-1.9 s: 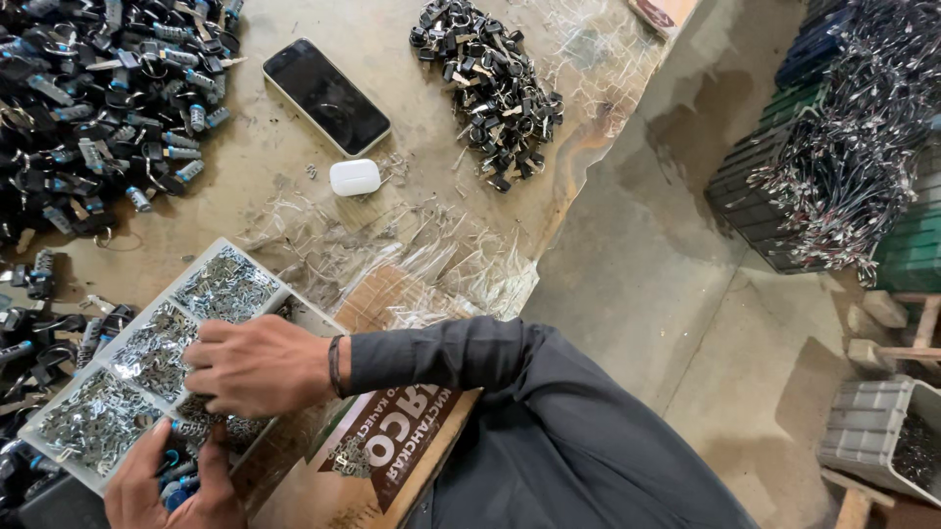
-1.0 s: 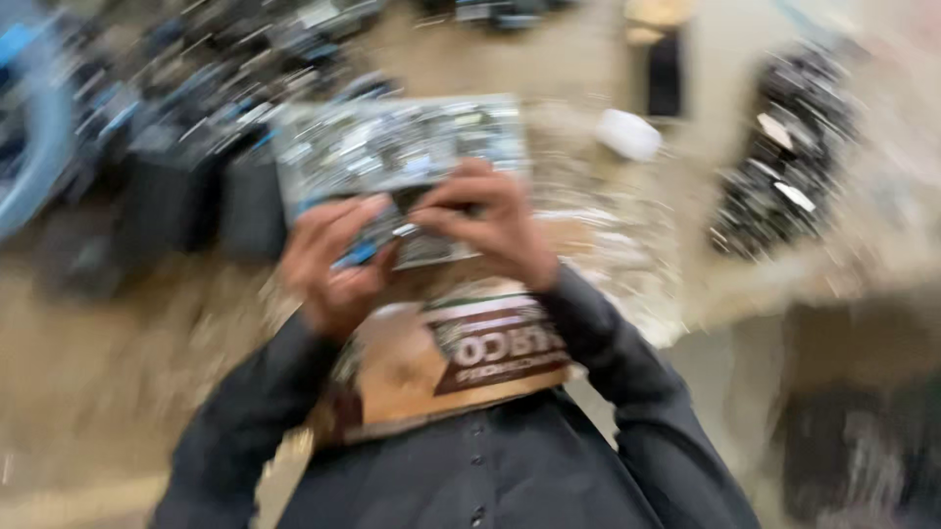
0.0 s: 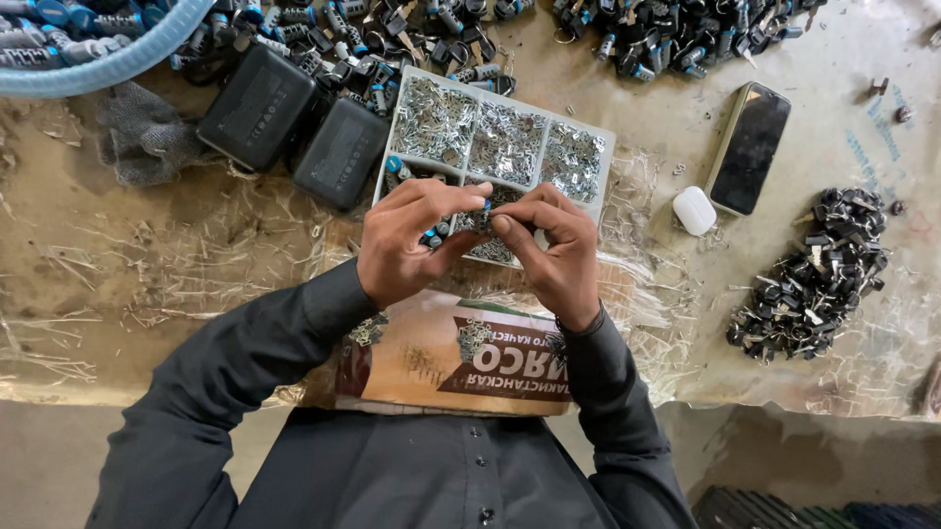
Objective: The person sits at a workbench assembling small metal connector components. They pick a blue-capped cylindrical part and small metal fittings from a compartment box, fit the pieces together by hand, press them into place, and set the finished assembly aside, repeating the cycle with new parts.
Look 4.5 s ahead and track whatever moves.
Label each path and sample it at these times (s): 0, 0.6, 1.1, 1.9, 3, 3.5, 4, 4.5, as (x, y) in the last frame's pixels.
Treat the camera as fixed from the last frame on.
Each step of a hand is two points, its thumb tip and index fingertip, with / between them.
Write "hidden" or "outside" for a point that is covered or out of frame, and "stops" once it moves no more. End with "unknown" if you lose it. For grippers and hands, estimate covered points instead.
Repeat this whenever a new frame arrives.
right hand: (498, 220)/(496, 213) (493, 226)/(496, 214) (488, 201)/(493, 196) (500, 221)/(499, 211) (503, 195)/(510, 194) (506, 212)/(505, 214) (507, 217)/(507, 214) (501, 219)/(503, 213)

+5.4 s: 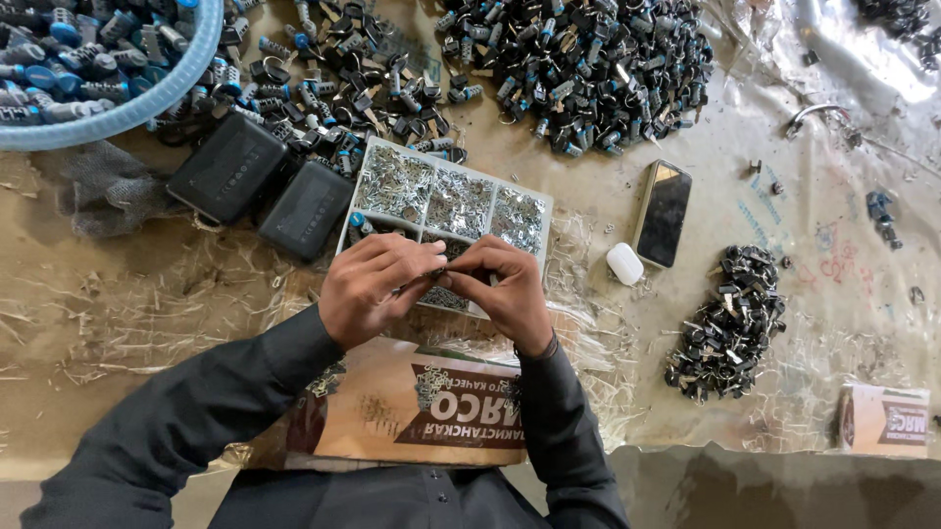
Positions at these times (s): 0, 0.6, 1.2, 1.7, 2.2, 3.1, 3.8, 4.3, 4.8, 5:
right hand: (446, 281)/(448, 269) (462, 270)/(465, 270) (454, 279)/(454, 271) (454, 276)/(455, 269) (458, 258)/(463, 243) (455, 253)/(460, 248) (459, 257)/(465, 247) (453, 267)/(450, 261) (449, 274)/(457, 270) (476, 253)/(486, 247)

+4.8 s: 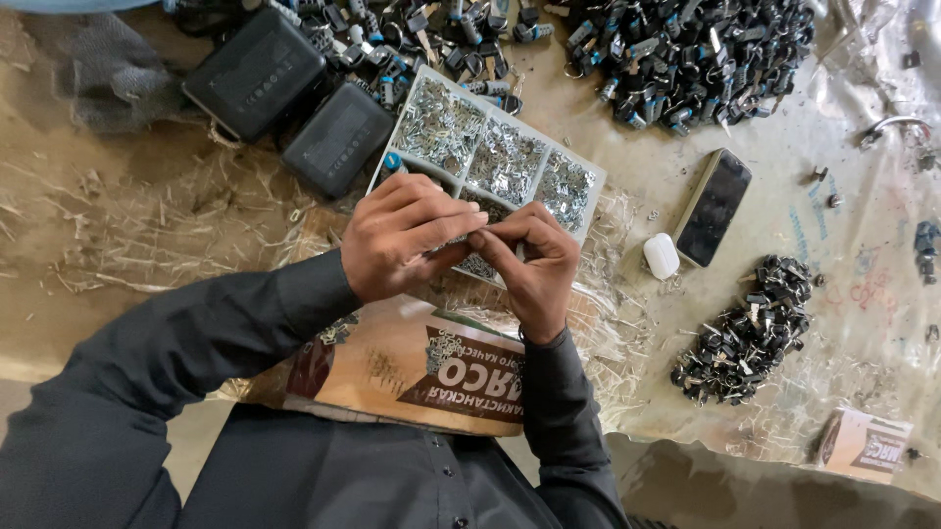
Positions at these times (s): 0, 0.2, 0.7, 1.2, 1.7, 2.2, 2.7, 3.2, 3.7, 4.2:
blue-capped grey lock cylinder: (473, 235) (474, 234) (476, 233) (476, 229) (478, 234) (469, 225) (405, 293) (467, 249) (476, 222) (476, 207)
left hand: (469, 244)/(481, 216) (470, 247)/(476, 214) (470, 246)/(476, 213) (465, 240)/(482, 210) (468, 245)/(484, 215) (466, 244)/(468, 203) (405, 314)/(402, 266) (459, 271)/(467, 230) (482, 234)/(488, 199) (471, 211)/(485, 187)
right hand: (480, 238)/(489, 236) (514, 221)/(527, 217) (505, 216)/(509, 214) (486, 233)/(489, 219) (513, 228)/(520, 220) (532, 236)/(533, 220) (646, 352)/(648, 334) (471, 211)/(482, 207) (483, 225)/(489, 208) (478, 218)/(487, 203)

